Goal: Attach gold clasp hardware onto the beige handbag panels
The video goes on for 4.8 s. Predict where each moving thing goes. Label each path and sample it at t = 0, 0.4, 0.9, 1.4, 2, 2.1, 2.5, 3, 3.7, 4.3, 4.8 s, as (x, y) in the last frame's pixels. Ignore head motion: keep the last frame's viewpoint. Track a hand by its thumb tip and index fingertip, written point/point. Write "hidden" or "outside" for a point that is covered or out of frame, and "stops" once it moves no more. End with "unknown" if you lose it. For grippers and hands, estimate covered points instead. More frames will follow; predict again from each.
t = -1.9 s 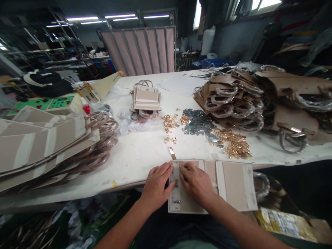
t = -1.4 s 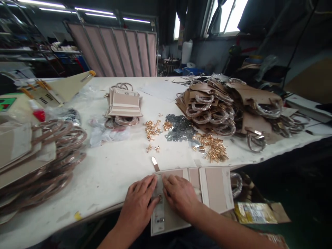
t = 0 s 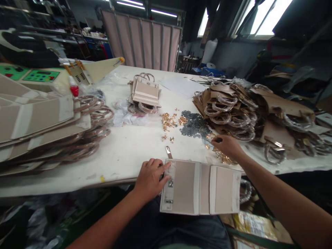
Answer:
beige handbag panel with handles: (201, 188) (203, 194) (204, 194) (205, 194) (205, 190) (205, 189) (204, 185) (201, 188) (200, 186) (202, 189) (201, 193)
metal hand tool with dark tip: (221, 140) (192, 176) (192, 177) (185, 164) (189, 159) (189, 158) (185, 154) (182, 155) (178, 156) (175, 154) (178, 157)
left hand: (168, 176)/(171, 164) (169, 178)/(170, 165) (168, 175)/(168, 161) (175, 163)/(167, 168) (175, 161)/(168, 166) (175, 162)/(168, 166) (173, 161)/(167, 166) (174, 161)/(168, 166) (173, 161)/(166, 168) stops
right hand: (213, 144)/(212, 145) (176, 168)/(174, 169) (177, 168)/(175, 168) (178, 167)/(176, 167) (195, 141)/(199, 151) (196, 141)/(199, 152) (192, 142)/(195, 152) (173, 144)/(180, 155) (177, 144)/(184, 155) (165, 146)/(173, 156) (172, 147)/(179, 156)

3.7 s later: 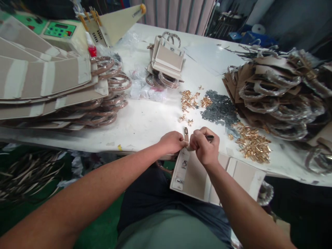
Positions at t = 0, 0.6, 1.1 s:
beige handbag panel with handles: (216, 177) (217, 180) (216, 184)
right hand: (202, 128)/(208, 142) (187, 128)/(194, 141) (194, 131)/(201, 142)

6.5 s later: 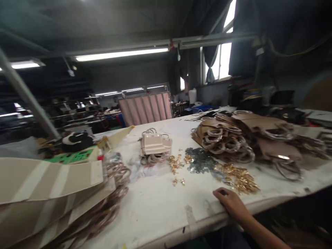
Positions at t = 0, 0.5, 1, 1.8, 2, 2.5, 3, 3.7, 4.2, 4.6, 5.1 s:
beige handbag panel with handles: hidden hidden outside outside outside (174, 248) (173, 248) (172, 240) (168, 245) outside outside
metal hand tool with dark tip: (232, 210) (224, 202) (218, 225) outside outside (215, 223) (213, 219) (211, 218) (219, 180) (222, 170) (223, 169)
right hand: (215, 191)/(216, 198) (207, 182)/(207, 188) (208, 228)/(195, 229) outside outside (208, 222)/(202, 210) (206, 218)/(200, 207) (206, 219)/(198, 205) (211, 185)/(211, 183) (221, 173)/(221, 172) (221, 172)/(222, 171)

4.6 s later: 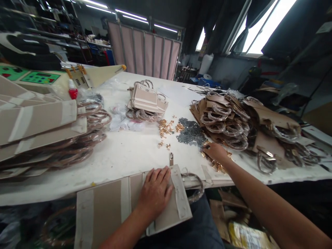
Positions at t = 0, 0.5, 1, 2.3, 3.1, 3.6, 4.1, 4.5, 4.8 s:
metal hand tool with dark tip: (207, 147) (208, 147) (212, 143) (179, 168) (181, 171) (186, 136) (184, 137) (186, 138) (187, 138)
small metal backing plate: hidden hidden (205, 145) (171, 175) (174, 175) hidden hidden hidden hidden
right hand: (205, 150)/(205, 149) (206, 149)/(206, 148) (207, 145)/(206, 147) (174, 173)/(173, 173) (176, 174)/(176, 174) (181, 139)/(182, 135) (182, 138)/(183, 139) (182, 142)/(183, 139) (184, 140)/(184, 140)

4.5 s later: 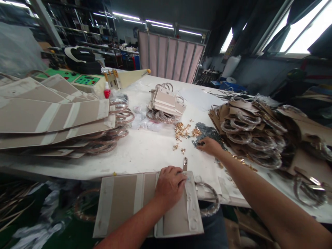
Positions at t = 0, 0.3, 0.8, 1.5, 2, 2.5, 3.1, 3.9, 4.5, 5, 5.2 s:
beige handbag panel with handles: (147, 204) (147, 204) (147, 204) (147, 204) (147, 204) (147, 204) (147, 204) (147, 204) (154, 198) (152, 205) (153, 204)
metal hand tool with dark tip: (203, 143) (204, 143) (218, 141) (204, 192) (200, 191) (202, 196) (201, 200) (221, 194) (199, 168) (203, 172) (210, 168)
small metal backing plate: hidden hidden (209, 142) (193, 198) stops
left hand: (184, 181)/(187, 180) (184, 181)/(187, 180) (184, 182)/(188, 180) (186, 182)/(189, 180) (187, 182)/(188, 180) (187, 183)/(189, 181) (187, 183)/(189, 182) (187, 180)/(189, 179) (187, 178)/(188, 174) (186, 173)/(180, 174) (185, 173)/(180, 174)
right hand: (198, 147)/(199, 144) (201, 145)/(200, 145) (209, 142)/(209, 143) (196, 199)/(194, 198) (194, 197)/(192, 196) (194, 201)/(190, 196) (194, 203)/(190, 196) (219, 172)/(222, 185) (196, 155)/(200, 169) (201, 158)/(205, 172) (204, 155)/(208, 171)

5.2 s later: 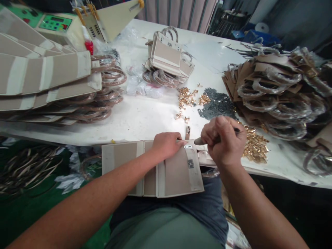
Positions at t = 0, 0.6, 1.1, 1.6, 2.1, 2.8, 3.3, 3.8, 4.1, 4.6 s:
metal hand tool with dark tip: (215, 137) (198, 140) (191, 139) (206, 136) (200, 143) (198, 143) (213, 154) (209, 155) (207, 155) (188, 158)
left hand: (185, 142)/(179, 142) (184, 142)/(179, 143) (180, 140)/(179, 142) (180, 140)/(179, 142) (181, 140)/(179, 142) (183, 194)/(193, 170) (180, 192)/(192, 166) stops
right hand: (210, 121)/(212, 140) (189, 128)/(196, 143) (185, 127)/(194, 143) (194, 126)/(200, 142) (192, 132)/(198, 145) (189, 130)/(194, 143) (213, 135)/(219, 150) (219, 136)/(221, 150) (222, 137)/(221, 150) (174, 151)/(184, 163)

